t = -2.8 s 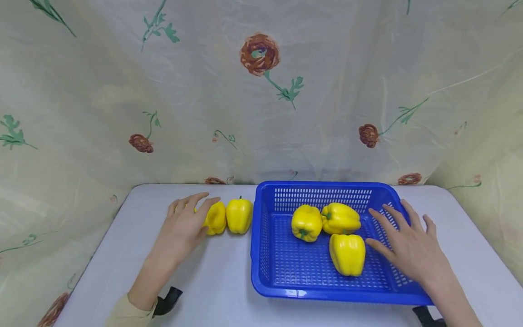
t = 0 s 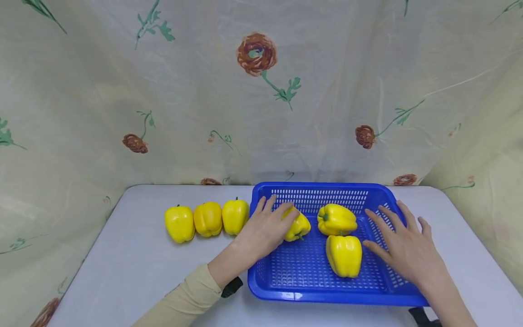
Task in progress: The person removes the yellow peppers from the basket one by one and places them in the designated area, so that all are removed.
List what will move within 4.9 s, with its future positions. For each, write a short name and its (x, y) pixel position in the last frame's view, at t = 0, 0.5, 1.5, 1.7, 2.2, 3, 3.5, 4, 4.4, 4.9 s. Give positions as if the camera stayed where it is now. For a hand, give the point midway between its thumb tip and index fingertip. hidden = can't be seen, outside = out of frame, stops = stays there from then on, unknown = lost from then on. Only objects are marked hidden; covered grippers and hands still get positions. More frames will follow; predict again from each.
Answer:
yellow bell pepper: (295, 224) (291, 231) (290, 239) (292, 245) (293, 249) (293, 247) (284, 234) (269, 231) (240, 223) (228, 229)
left hand: (296, 217) (295, 222) (294, 226) (292, 226) (294, 241) (302, 241) (294, 230) (278, 225) (252, 220) (239, 226)

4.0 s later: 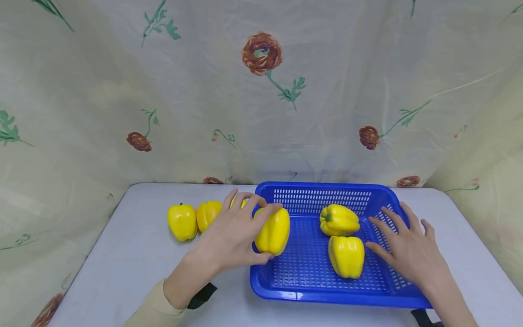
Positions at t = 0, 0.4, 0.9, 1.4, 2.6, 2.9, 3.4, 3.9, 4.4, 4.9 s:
yellow bell pepper: (272, 231) (243, 223) (230, 228) (232, 240) (237, 255) stops
left hand: (281, 225) (255, 220) (241, 225) (243, 235) (250, 250) (250, 249) (250, 249) (254, 243) (286, 235) (324, 247)

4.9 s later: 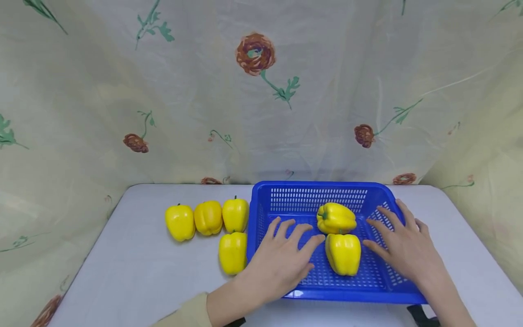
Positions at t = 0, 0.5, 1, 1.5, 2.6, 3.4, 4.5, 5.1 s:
yellow bell pepper: (343, 254) (343, 254) (345, 254) (344, 255) (335, 252) (328, 250) (303, 230) (268, 216)
left hand: (320, 245) (338, 248) (351, 252) (349, 257) (337, 255) (336, 251) (310, 227) (277, 214)

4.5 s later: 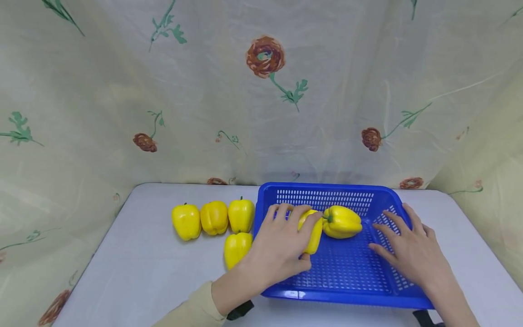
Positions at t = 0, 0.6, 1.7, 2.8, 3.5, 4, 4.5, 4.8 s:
yellow bell pepper: (309, 232) (273, 217) (221, 223) (210, 250) stops
left hand: (316, 229) (283, 215) (230, 219) (221, 245) (224, 246) (227, 246) (227, 247) (231, 244)

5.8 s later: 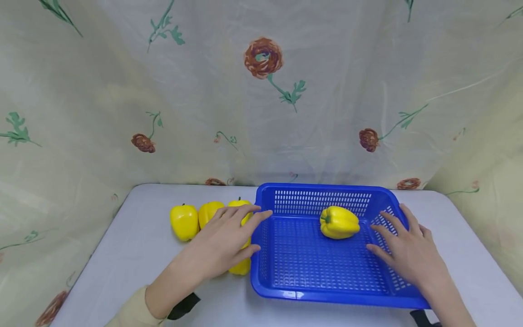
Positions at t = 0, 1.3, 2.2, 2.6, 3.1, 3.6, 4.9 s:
yellow bell pepper: (340, 223) (340, 223) (339, 223) (334, 223) (337, 234) (327, 234) (318, 211)
left hand: (272, 226) (337, 218) (343, 227) (335, 223) (344, 236) (337, 238) (329, 219)

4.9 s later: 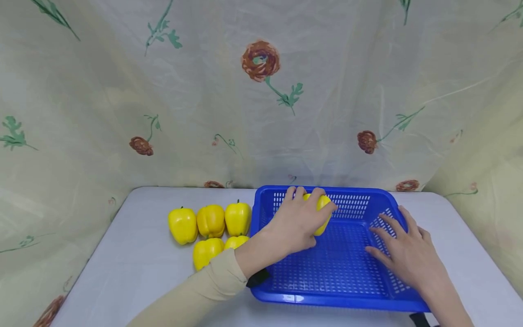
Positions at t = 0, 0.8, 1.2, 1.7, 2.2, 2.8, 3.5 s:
yellow bell pepper: (316, 213) (267, 197) (228, 198) (192, 219) (179, 240) (178, 254) (180, 260)
left hand: (327, 221) (278, 199) (242, 201) (206, 215) (196, 238) (195, 251) (195, 256)

